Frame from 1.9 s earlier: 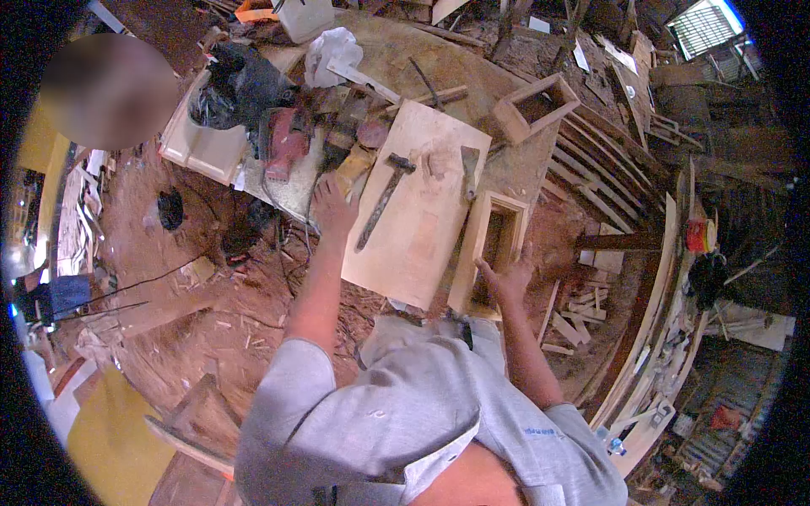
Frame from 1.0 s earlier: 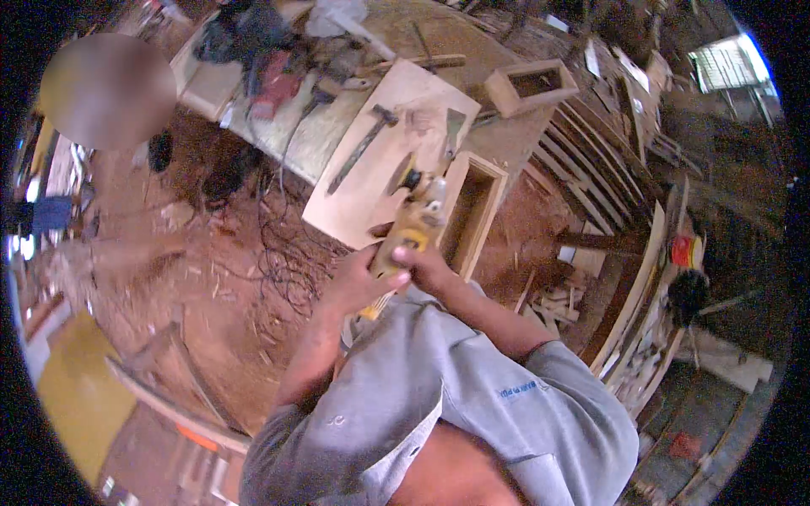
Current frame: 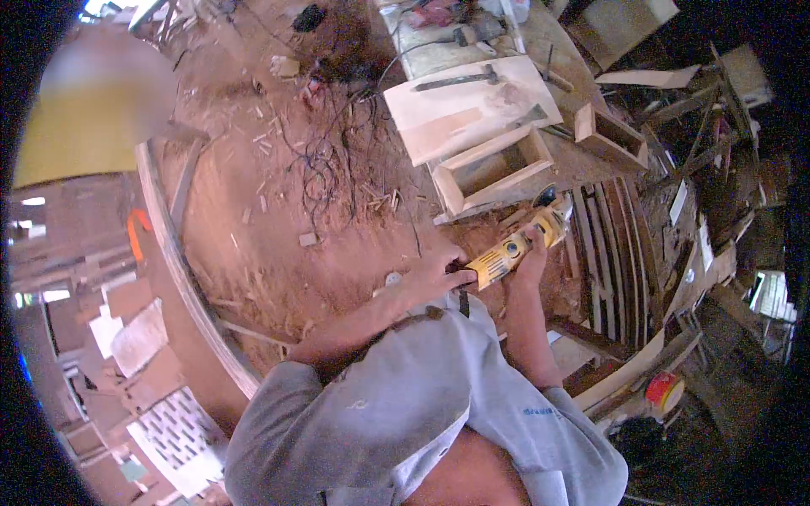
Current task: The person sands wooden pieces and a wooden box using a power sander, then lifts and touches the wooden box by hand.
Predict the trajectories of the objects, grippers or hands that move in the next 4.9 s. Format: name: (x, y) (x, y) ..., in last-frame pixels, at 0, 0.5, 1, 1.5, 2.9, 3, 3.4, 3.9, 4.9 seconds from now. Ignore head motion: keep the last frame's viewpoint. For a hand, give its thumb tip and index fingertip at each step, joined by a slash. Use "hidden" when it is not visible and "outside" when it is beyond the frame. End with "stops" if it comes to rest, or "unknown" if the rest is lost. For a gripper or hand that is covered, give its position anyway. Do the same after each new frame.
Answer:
yellow power sander: (516, 245) (505, 241) (494, 227) (535, 203) (550, 189) (538, 198) (492, 222) (498, 218) (579, 179)
left hand: (473, 277)/(464, 270) (481, 272)/(471, 264) (429, 206)/(432, 203) (465, 205)/(457, 198) (452, 208)/(452, 202) (450, 209)/(451, 203) (440, 213)/(444, 208) (440, 209)/(448, 206) (458, 206)/(453, 200)
right hand: (530, 227)/(525, 227) (490, 235)/(508, 229) (484, 244)/(508, 220) (520, 216)/(542, 197) (543, 200)/(559, 185) (528, 209)/(542, 193) (485, 235)/(504, 212) (488, 232)/(508, 210) (573, 187)/(584, 183)

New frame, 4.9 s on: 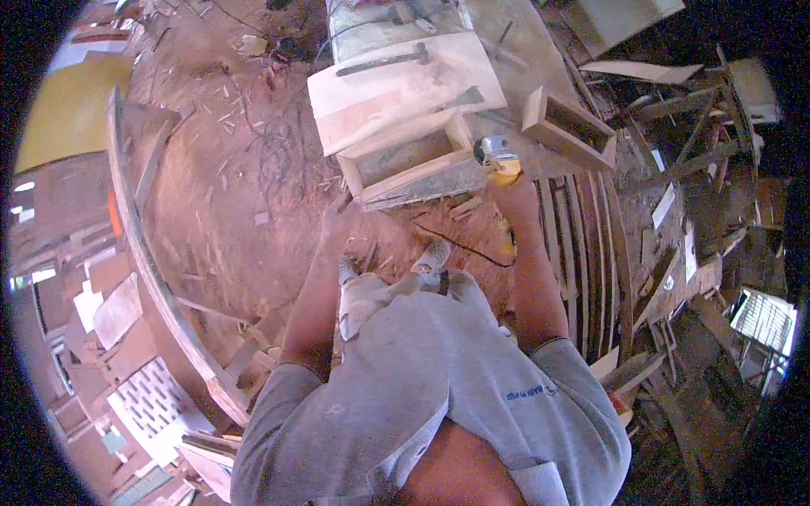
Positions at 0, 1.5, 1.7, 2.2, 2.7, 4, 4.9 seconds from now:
yellow power sander: (504, 173) (378, 138) (424, 132) (434, 131) (451, 129) (478, 138) (424, 193)
open rectangular wooden box: (406, 157) (403, 151) (398, 152) (409, 146) (411, 139) (414, 145) (427, 149)
left hand: (357, 200)/(358, 192) (363, 201)/(361, 206) (363, 203)/(363, 209) (352, 159)/(348, 157) (364, 148)/(335, 147) (359, 152)/(337, 148) (362, 159)/(343, 149)
right hand: (493, 183)/(513, 178) (379, 161)/(395, 133) (420, 152)/(437, 128) (420, 148)/(446, 136) (442, 144)/(466, 132) (466, 151)/(492, 148) (419, 208)/(442, 196)

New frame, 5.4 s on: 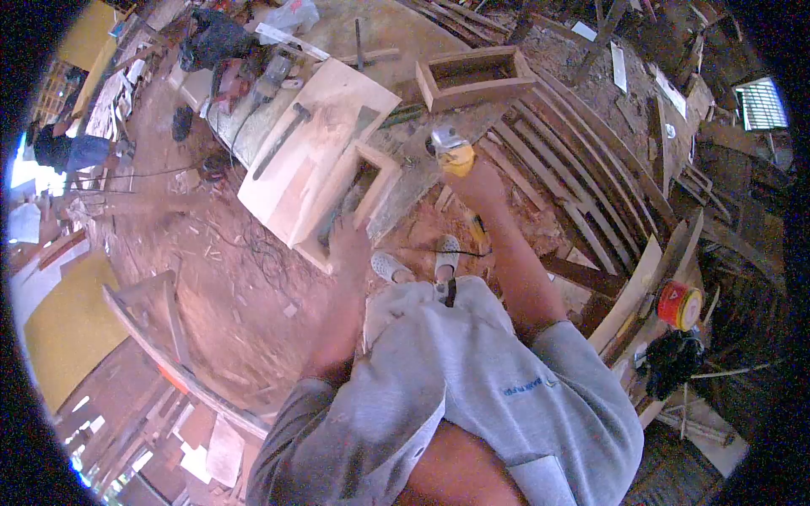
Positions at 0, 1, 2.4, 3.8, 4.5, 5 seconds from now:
yellow power sander: (458, 161) (451, 194) (397, 183) (305, 271) (393, 181) (384, 230)
open rectangular wooden box: (346, 205) (350, 214) (335, 227) (352, 209) (342, 219) (344, 217)
left hand: (363, 224)/(350, 222) (329, 196)/(322, 208) (335, 272)/(287, 272) (333, 265)/(314, 254) (331, 260)/(311, 252) unknown
right hand: (446, 177)/(464, 164) (439, 209)/(463, 185) (386, 201)/(408, 174) (306, 290)/(315, 255) (379, 200)/(397, 170) (377, 251)/(403, 219)

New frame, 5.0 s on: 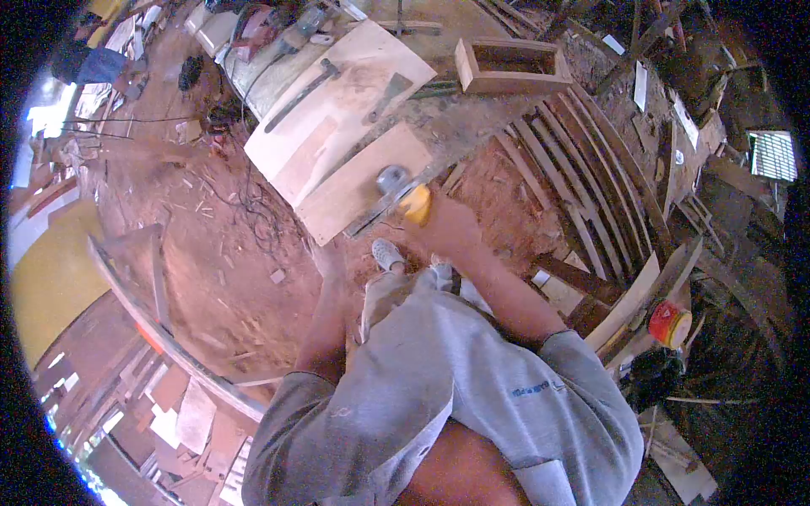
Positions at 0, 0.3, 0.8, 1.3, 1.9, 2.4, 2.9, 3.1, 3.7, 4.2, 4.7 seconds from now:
yellow power sander: (414, 202) (496, 169) (473, 155) (481, 172) (464, 148) (497, 205) (530, 215) (523, 217) (509, 192) (485, 164) (503, 185)
open rectangular wooden box: (362, 184) (364, 182) (363, 180) (364, 180) (360, 181) (362, 181) (377, 186) (376, 186) (382, 186) (375, 190) (374, 189)
right hand: (404, 224)/(434, 194) (481, 174)/(498, 163) (453, 120)/(451, 135) (467, 152)/(460, 154) (445, 128)/(441, 137) (483, 175)/(478, 184) (528, 184)/(519, 192) (522, 185)/(513, 196) (501, 165)/(493, 159) (462, 138)/(461, 146) (490, 161)/(488, 171)

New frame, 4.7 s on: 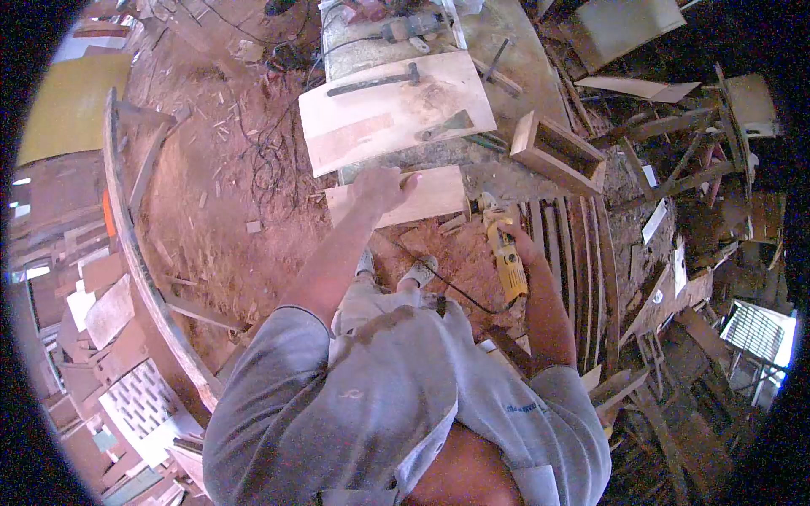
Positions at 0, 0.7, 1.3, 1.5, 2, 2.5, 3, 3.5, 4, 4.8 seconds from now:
yellow power sander: (504, 249) (504, 240) (515, 280) (503, 268) (492, 220) (497, 251) (491, 209) (430, 196) (330, 219) (381, 229)
open rectangular wooden box: (397, 197) (399, 196) (388, 180) (390, 191) (391, 194) (386, 195) (383, 195) (379, 194) (391, 193) (390, 195)
left hand: (418, 178)/(392, 185) (416, 179)/(391, 181) (392, 188)/(385, 180) (391, 194)/(388, 191) (419, 186)/(405, 153) (419, 188)/(403, 157) (408, 190)/(400, 158) (339, 226)/(316, 200) (343, 230)/(327, 202) (344, 223)/(325, 198)
right hand: (504, 225)/(497, 232) (499, 210)/(495, 214) (525, 261)/(514, 260) (513, 245)/(502, 248) (491, 190)/(484, 197) (497, 223)/(500, 213) (490, 181)/(484, 185) (415, 209)/(446, 190) (321, 239)/(353, 210) (365, 245)/(400, 224)

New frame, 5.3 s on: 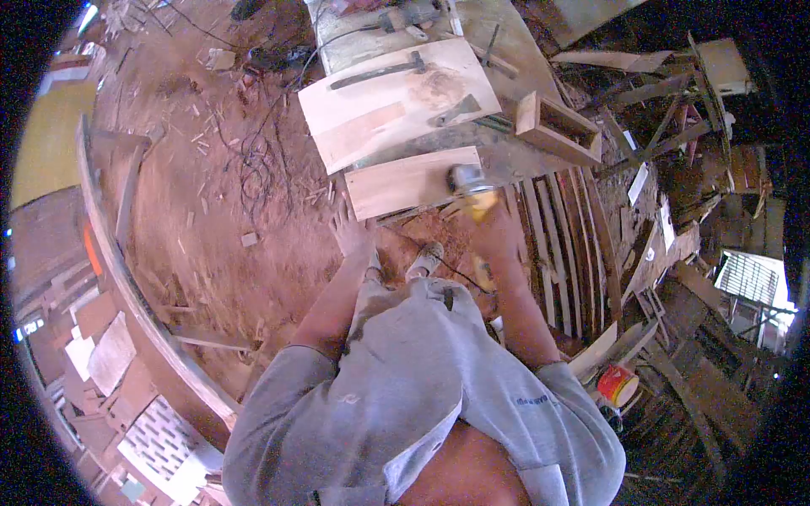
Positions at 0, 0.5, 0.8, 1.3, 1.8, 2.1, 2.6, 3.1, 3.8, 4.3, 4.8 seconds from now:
yellow power sander: (480, 204) (450, 177) (499, 179) (521, 192) (528, 204) (521, 230) (543, 261) (538, 258) (518, 225) (467, 229) (404, 242)
open rectangular wooden box: (414, 182) (411, 183) (409, 182) (411, 181) (430, 181) (426, 181) (434, 189) (433, 184) (429, 185) (422, 186) (421, 184)
left hand: (370, 217)/(345, 194) (370, 217)/(347, 196) (371, 215)/(354, 196) (367, 214)/(353, 197) (438, 203)/(439, 166) (424, 191)/(432, 161) (418, 175)/(422, 156) (438, 169)/(424, 167) (427, 228)/(430, 204) (368, 226)/(366, 227) (342, 224)/(352, 217)
right hand: (458, 215)/(488, 203) (436, 192)/(466, 174) (483, 188)/(510, 178) (508, 196)/(531, 187) (520, 176)/(512, 187) (516, 197)/(509, 198) (548, 239)/(541, 235) (544, 240)/(537, 232) (507, 232)/(527, 223) (456, 242)/(481, 225) (398, 262)/(424, 228)

